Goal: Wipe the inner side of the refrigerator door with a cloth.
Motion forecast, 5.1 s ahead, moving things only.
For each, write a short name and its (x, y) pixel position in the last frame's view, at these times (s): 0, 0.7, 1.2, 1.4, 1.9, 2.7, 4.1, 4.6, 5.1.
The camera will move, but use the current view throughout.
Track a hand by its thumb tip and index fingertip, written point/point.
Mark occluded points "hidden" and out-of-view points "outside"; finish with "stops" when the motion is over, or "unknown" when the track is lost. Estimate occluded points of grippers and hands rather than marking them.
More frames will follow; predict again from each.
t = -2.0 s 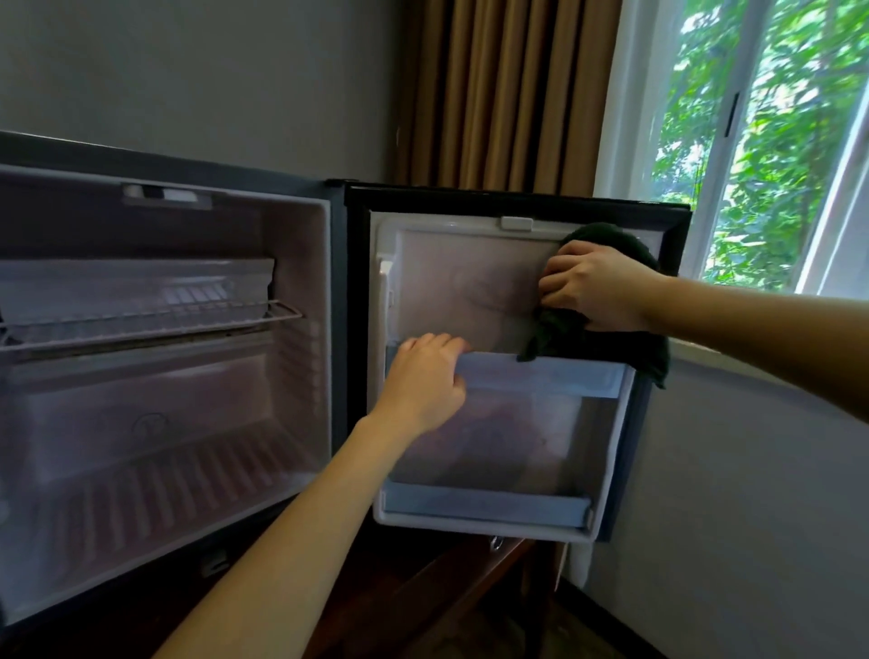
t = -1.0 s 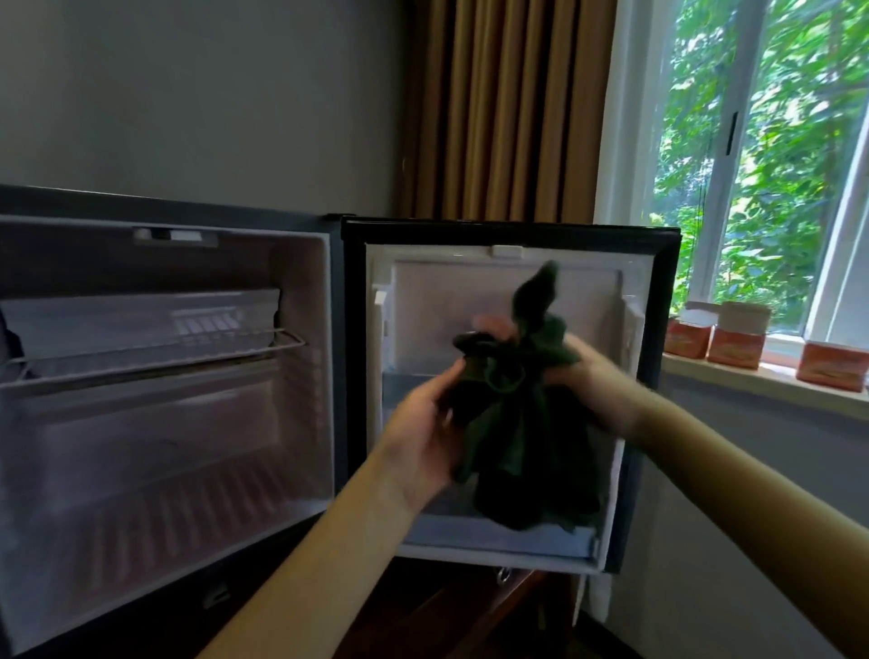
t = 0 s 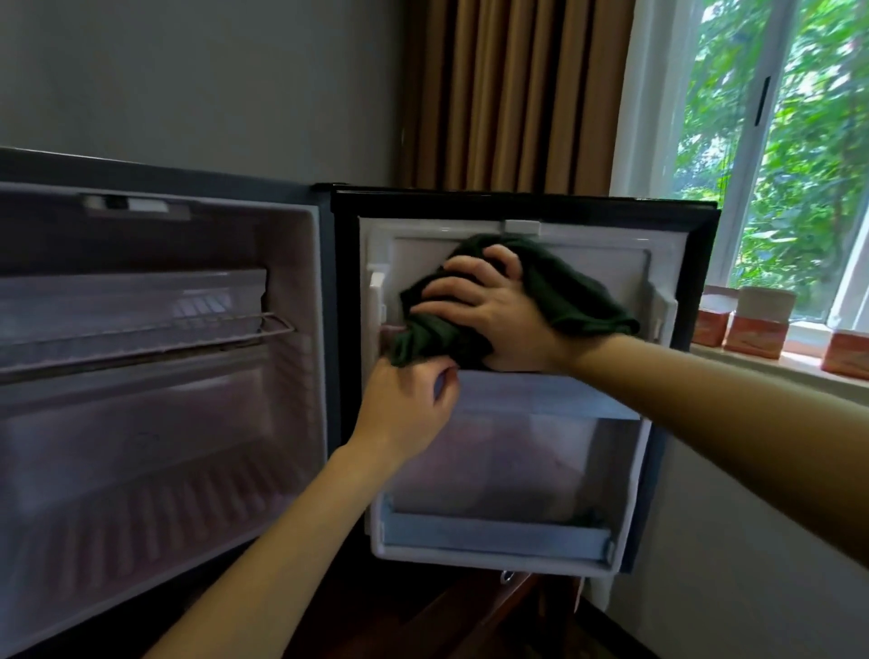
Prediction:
dark green cloth: (509, 302) (532, 317) (537, 290) (481, 308) (595, 317) (588, 318) (589, 316) (485, 340) (658, 272)
left hand: (456, 366)/(454, 377) (458, 364)/(464, 370) (450, 366)/(459, 360) (449, 368)/(463, 370) (448, 365)/(458, 363) (442, 368)/(453, 365) (443, 368)/(457, 366) (442, 373)/(450, 375) (445, 366)/(459, 359)
right hand: (451, 343)/(421, 310) (485, 345)/(448, 320) (516, 289)/(496, 241) (445, 332)/(418, 304) (567, 341)/(535, 316) (581, 327)/(554, 280) (583, 326)/(583, 288) (504, 350)/(495, 327) (611, 302)/(575, 280)

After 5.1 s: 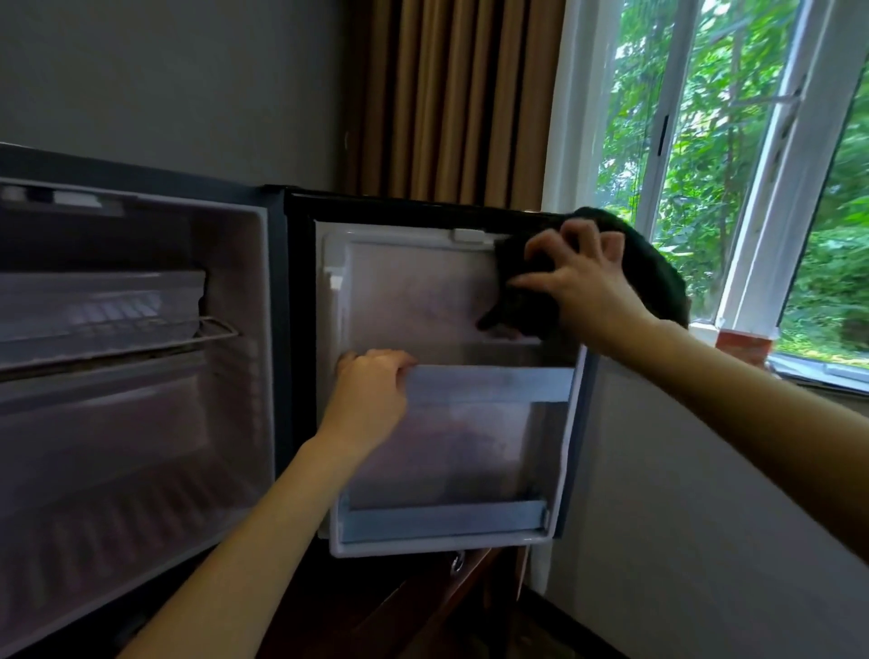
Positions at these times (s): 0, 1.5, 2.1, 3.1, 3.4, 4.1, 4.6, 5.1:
dark green cloth: (584, 279) (643, 418) (356, 317) (483, 530) (458, 530) (408, 526) (455, 516) (398, 527)
left hand: (399, 366)/(412, 359) (405, 367)/(411, 366) (262, 328)/(260, 331) (346, 513)/(364, 511) (325, 469)/(310, 478) (338, 464)/(320, 488) (348, 449)/(327, 487) (341, 449)/(319, 489)
right hand: (546, 305)/(516, 284) (623, 342)/(609, 355) (359, 314)/(358, 290) (484, 571)/(452, 484) (393, 555)/(402, 500) (362, 561)/(363, 475) (424, 528)/(419, 460) (362, 534)/(353, 474)

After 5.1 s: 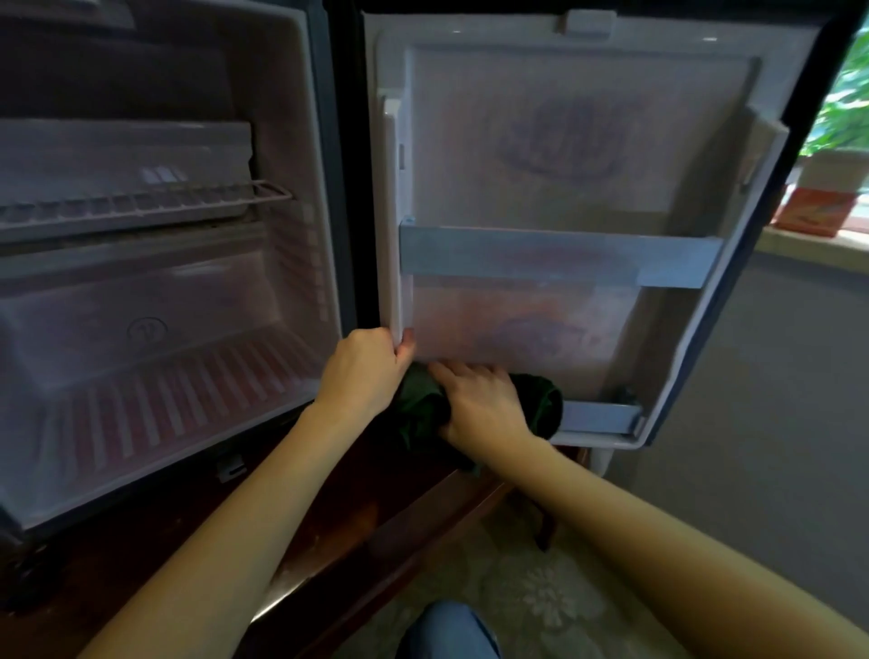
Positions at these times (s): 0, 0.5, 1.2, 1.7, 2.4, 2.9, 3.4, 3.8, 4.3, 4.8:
dark green cloth: (468, 408) (578, 406) (480, 335) (603, 329) (577, 336) (517, 333) (583, 373) (503, 374) (612, 380) (499, 374)
left hand: (408, 326)/(387, 364) (411, 331)/(392, 368) (459, 420)/(466, 383) (456, 413)/(473, 379) (446, 416)/(469, 379) (444, 417)/(463, 388) (435, 419)/(465, 376) (443, 391)/(436, 326) (446, 391)/(438, 329) (448, 384)/(436, 325)
right hand: (431, 412)/(421, 354) (559, 421)/(550, 366) (443, 343)/(433, 308) (606, 376)/(571, 346) (571, 394)/(542, 373) (497, 385)/(479, 362) (568, 395)/(546, 351) (447, 402)/(441, 355) (583, 404)/(565, 364) (469, 395)/(455, 358)

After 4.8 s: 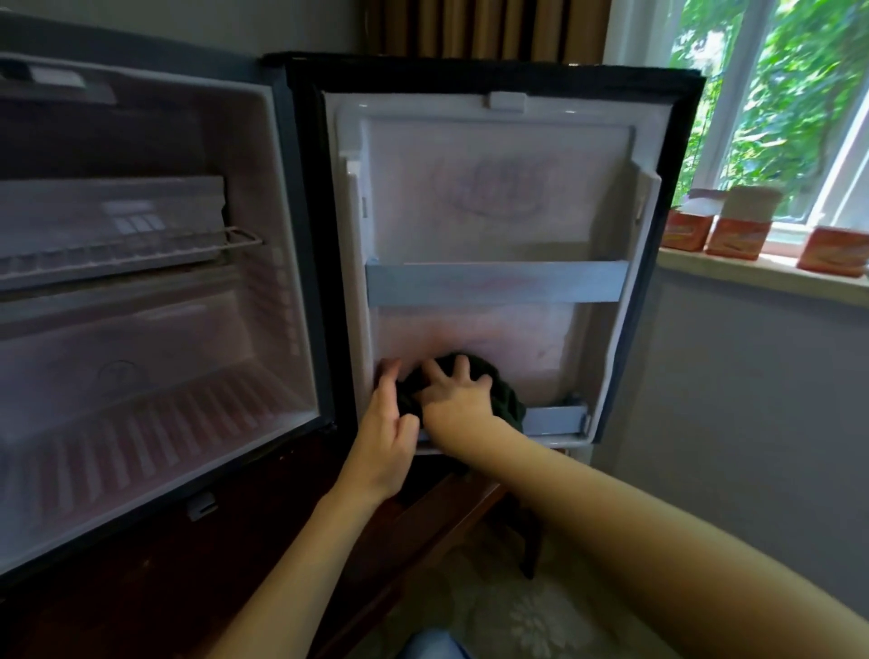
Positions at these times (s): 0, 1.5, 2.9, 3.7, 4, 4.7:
dark green cloth: (462, 397) (423, 432) (420, 438) (527, 422) (680, 358) (611, 371)
left hand: (411, 408)/(399, 354) (380, 349)/(362, 370) (375, 352)/(366, 364) (437, 404)/(421, 390) (481, 427)/(468, 421) (476, 422)/(468, 437)
right hand: (434, 419)/(420, 385) (410, 444)/(409, 405) (399, 426)/(406, 393) (551, 411)/(529, 379) (681, 343)/(683, 335) (636, 359)/(624, 354)

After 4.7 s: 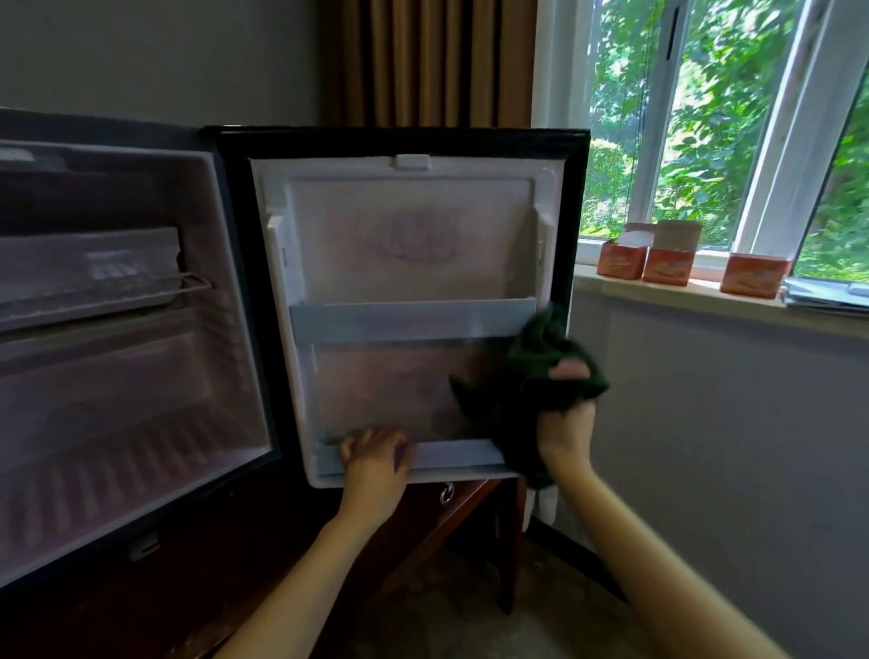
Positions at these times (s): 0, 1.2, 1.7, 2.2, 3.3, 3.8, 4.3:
dark green cloth: (532, 394) (227, 386) (274, 359) (304, 520) (381, 542) (453, 544) (342, 558)
left hand: (411, 448)/(405, 463) (182, 340)/(194, 332) (272, 357)/(260, 331) (286, 495)/(279, 466) (346, 450)/(360, 433) (329, 455)/(360, 443) (338, 447)/(363, 435)
right hand: (552, 382)/(543, 377) (356, 449)/(356, 399) (435, 457)/(422, 432) (391, 502)/(396, 439) (343, 550)/(354, 478) (431, 547)/(427, 476) (312, 547)/(319, 481)

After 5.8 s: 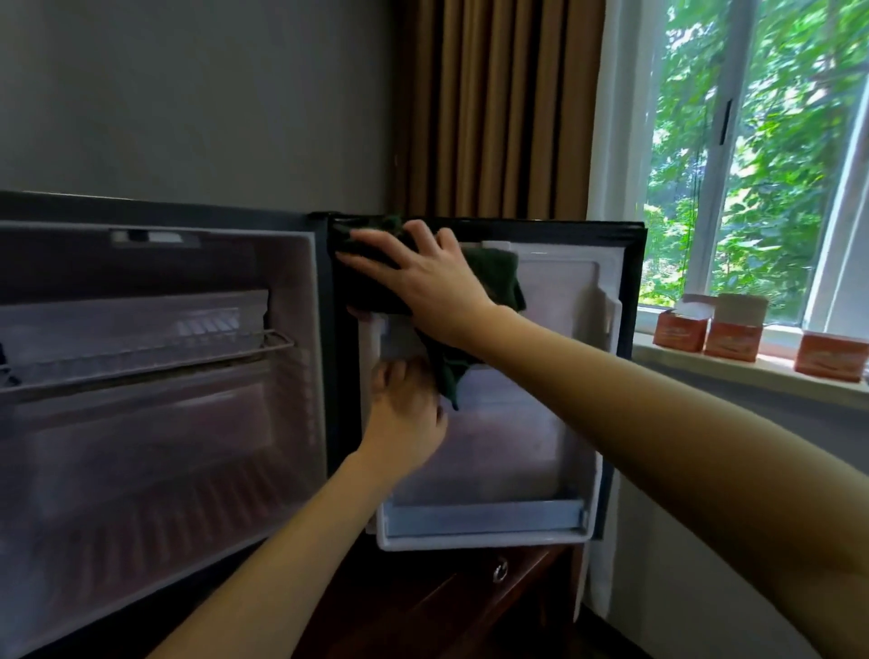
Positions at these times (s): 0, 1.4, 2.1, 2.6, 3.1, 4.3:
dark green cloth: (434, 292) (643, 295) (616, 563) (546, 518) (285, 322) (365, 621)
left hand: (428, 414)/(423, 393) (436, 395)/(440, 360) (442, 393)/(443, 360) (515, 532)/(476, 449) (310, 318)/(286, 299) (369, 568)/(357, 564)
right hand: (405, 290)/(347, 243) (627, 255)/(605, 212) (600, 548)/(602, 499) (500, 479)/(522, 417) (473, 385)/(474, 354) (461, 405)/(465, 378)

